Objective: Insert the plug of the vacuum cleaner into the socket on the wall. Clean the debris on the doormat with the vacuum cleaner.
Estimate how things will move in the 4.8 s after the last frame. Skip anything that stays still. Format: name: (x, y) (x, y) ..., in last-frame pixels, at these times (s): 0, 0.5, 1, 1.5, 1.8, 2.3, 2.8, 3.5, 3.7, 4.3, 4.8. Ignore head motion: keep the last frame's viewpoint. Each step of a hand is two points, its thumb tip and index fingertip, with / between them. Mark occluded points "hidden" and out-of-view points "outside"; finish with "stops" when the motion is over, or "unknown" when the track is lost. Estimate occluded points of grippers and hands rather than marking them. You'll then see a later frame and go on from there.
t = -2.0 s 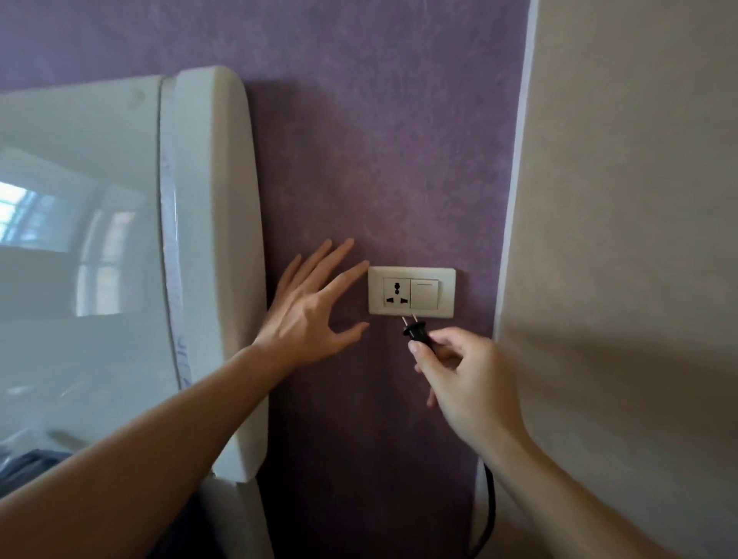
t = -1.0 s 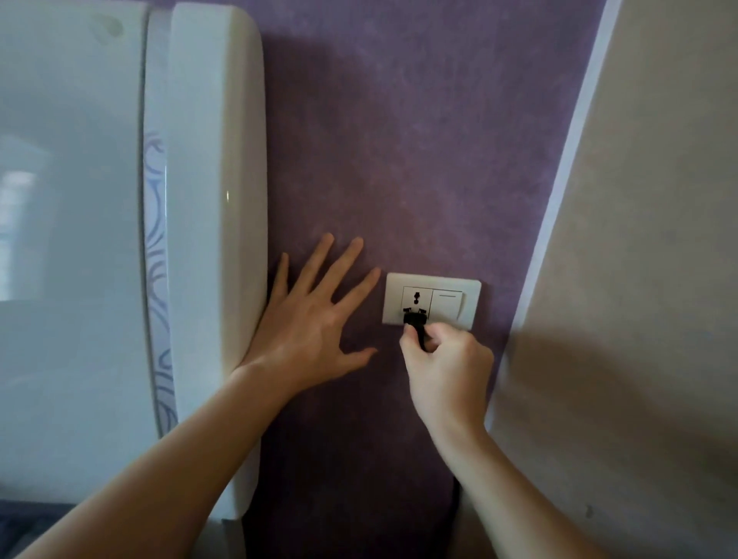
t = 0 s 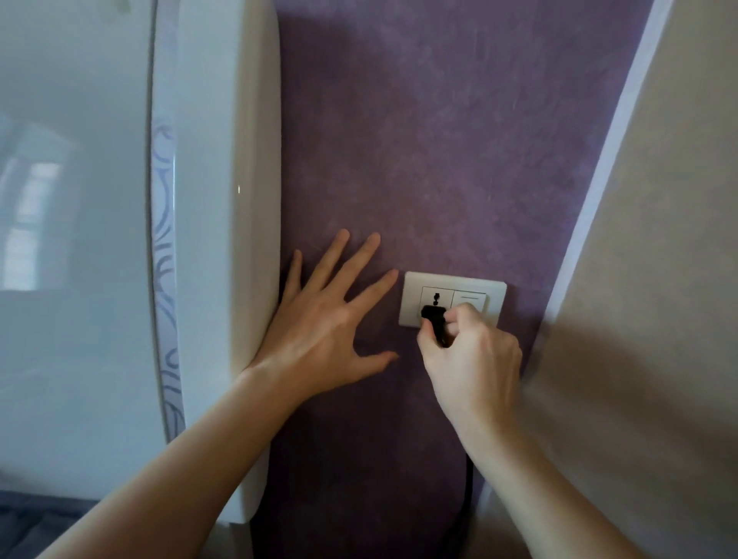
left hand: (393, 357)/(390, 270) (398, 353)/(396, 261) (460, 316)/(460, 290) (705, 175)/(658, 173) outside outside outside outside outside unknown
right hand: (424, 324)/(443, 328) (422, 319)/(442, 322) (611, 278)/(598, 273) outside unknown

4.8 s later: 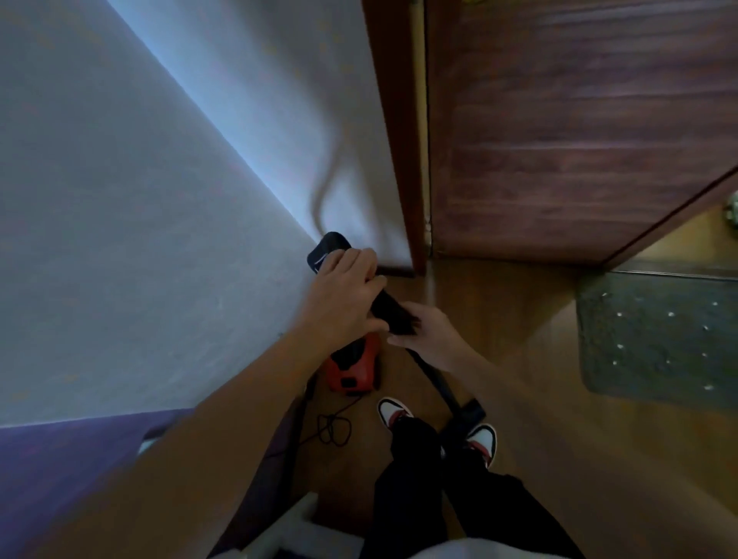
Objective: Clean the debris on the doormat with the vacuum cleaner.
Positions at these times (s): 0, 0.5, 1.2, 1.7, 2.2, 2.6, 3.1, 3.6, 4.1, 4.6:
black vacuum wand with hose and floor nozzle: (422, 361) (413, 357) (410, 351) (423, 365) (454, 376) (463, 379) (446, 387) (437, 382) stops
left hand: (387, 330)/(374, 287) (390, 345)/(390, 320) (357, 388)/(357, 357) (377, 431)/(375, 435) (402, 462)/(403, 452) (414, 471)/(413, 463) (361, 432)/(363, 437) (348, 412)/(350, 387) stops
right hand: (388, 341)/(385, 318) (390, 361)/(396, 341) (390, 364)/(382, 347) (412, 386)/(434, 381) (410, 411)/(428, 402) (420, 420)/(439, 411) (397, 430)/(415, 420) (380, 429)/(398, 419) stops

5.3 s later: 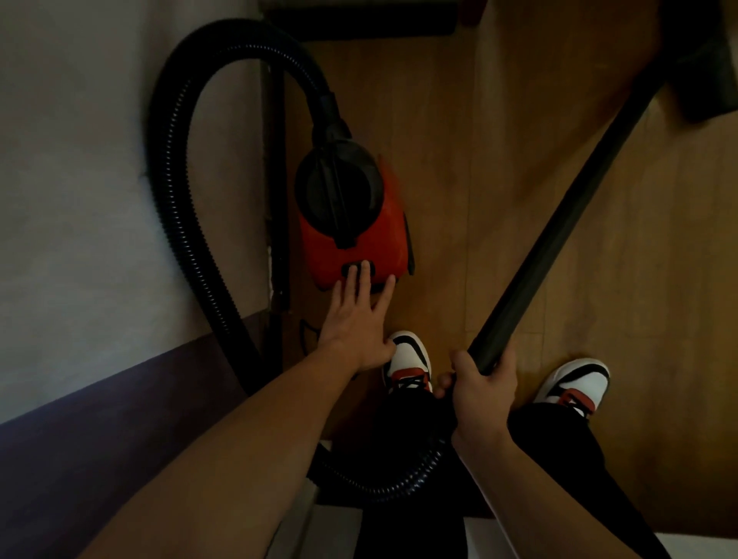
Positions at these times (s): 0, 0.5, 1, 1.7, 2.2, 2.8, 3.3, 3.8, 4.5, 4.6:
black vacuum wand with hose and floor nozzle: (558, 231) (645, 204) outside outside outside outside outside outside outside outside
left hand: (395, 340)/(389, 273) (603, 283)/(571, 286) outside/(718, 303) outside outside outside outside outside outside outside
right hand: (456, 354)/(486, 328) (505, 351)/(510, 356) outside/(709, 365) outside outside outside outside outside outside outside

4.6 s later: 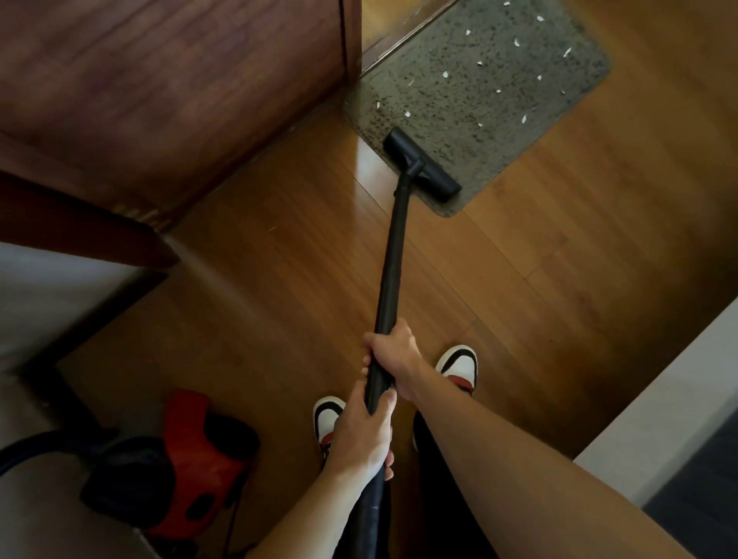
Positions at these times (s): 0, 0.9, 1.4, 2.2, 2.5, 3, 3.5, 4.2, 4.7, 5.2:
black vacuum wand with hose and floor nozzle: (390, 288) (426, 225) (417, 213) (347, 255) (345, 244) (382, 226) (413, 184) (395, 228) (455, 224) (472, 195)
left hand: (390, 384)/(381, 378) (445, 313)/(443, 311) (439, 301)/(435, 304) (362, 359)/(359, 356) (361, 348)/(359, 346) (406, 324)/(395, 315) (438, 268)/(431, 271) (428, 324)/(422, 320) (520, 306)/(506, 303) (542, 267)/(527, 267)
right hand: (362, 340)/(378, 326) (410, 284)/(419, 269) (402, 266)/(412, 253) (333, 314)/(345, 298) (331, 303)/(343, 288) (369, 285)/(379, 269) (400, 240)/(408, 227) (383, 287)/(393, 272) (460, 279)/(461, 267) (479, 249)/(478, 236)

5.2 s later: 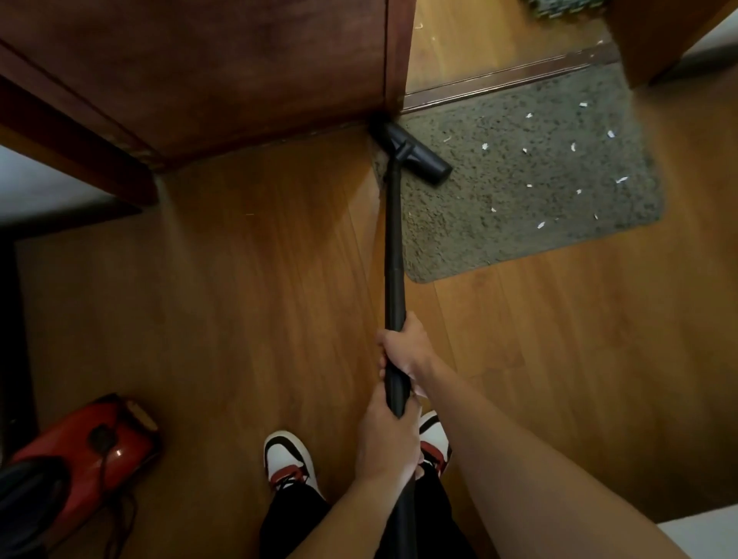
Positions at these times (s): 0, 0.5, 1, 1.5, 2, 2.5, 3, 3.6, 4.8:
black vacuum wand with hose and floor nozzle: (394, 282) (393, 282) (343, 321) (340, 301) (382, 244) (429, 194) (345, 221) (281, 256) (378, 272)
left hand: (412, 392)/(407, 382) (408, 392)/(398, 376) (328, 437)/(329, 431) (317, 406)/(316, 410) (369, 337)/(366, 342) (424, 288)/(422, 293) (314, 313)/(314, 321) (237, 355)/(237, 365) (372, 379)/(355, 359)
right hand: (376, 338)/(385, 324) (376, 340)/(385, 325) (315, 374)/(332, 358) (313, 349)/(330, 337) (354, 291)/(367, 280) (398, 248)/(411, 237) (310, 269)/(327, 259) (247, 300)/(272, 291) (346, 323)/(360, 310)

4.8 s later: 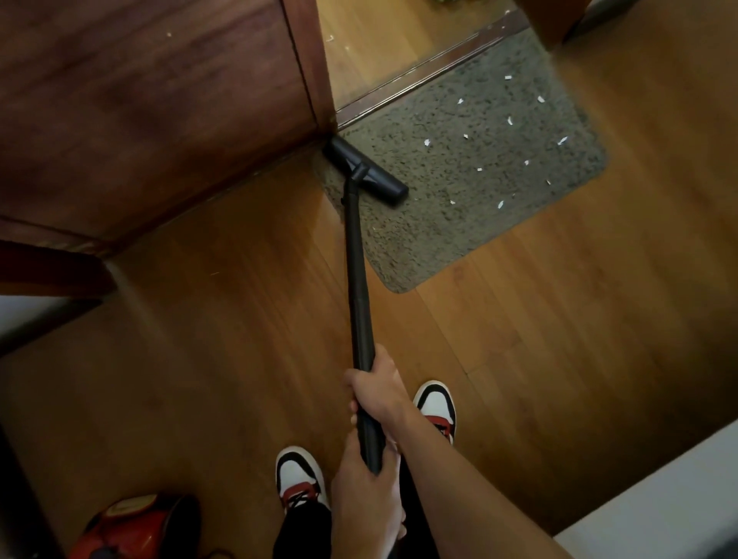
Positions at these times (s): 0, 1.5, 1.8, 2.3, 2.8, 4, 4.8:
black vacuum wand with hose and floor nozzle: (361, 315) (337, 346) (345, 347) (392, 302) (424, 241) (326, 365) (443, 326)
left hand: (386, 429)/(364, 410) (343, 479)/(340, 464) (351, 471)/(342, 454) (405, 424)/(396, 410) (443, 335)/(437, 333) (287, 489)/(290, 492) (421, 431)/(417, 434)
right hand: (344, 375)/(354, 356) (313, 406)/(329, 384) (320, 402)/(337, 377) (370, 359)/(381, 342) (399, 295)/(408, 281) (289, 411)/(308, 396) (405, 364)/(418, 355)

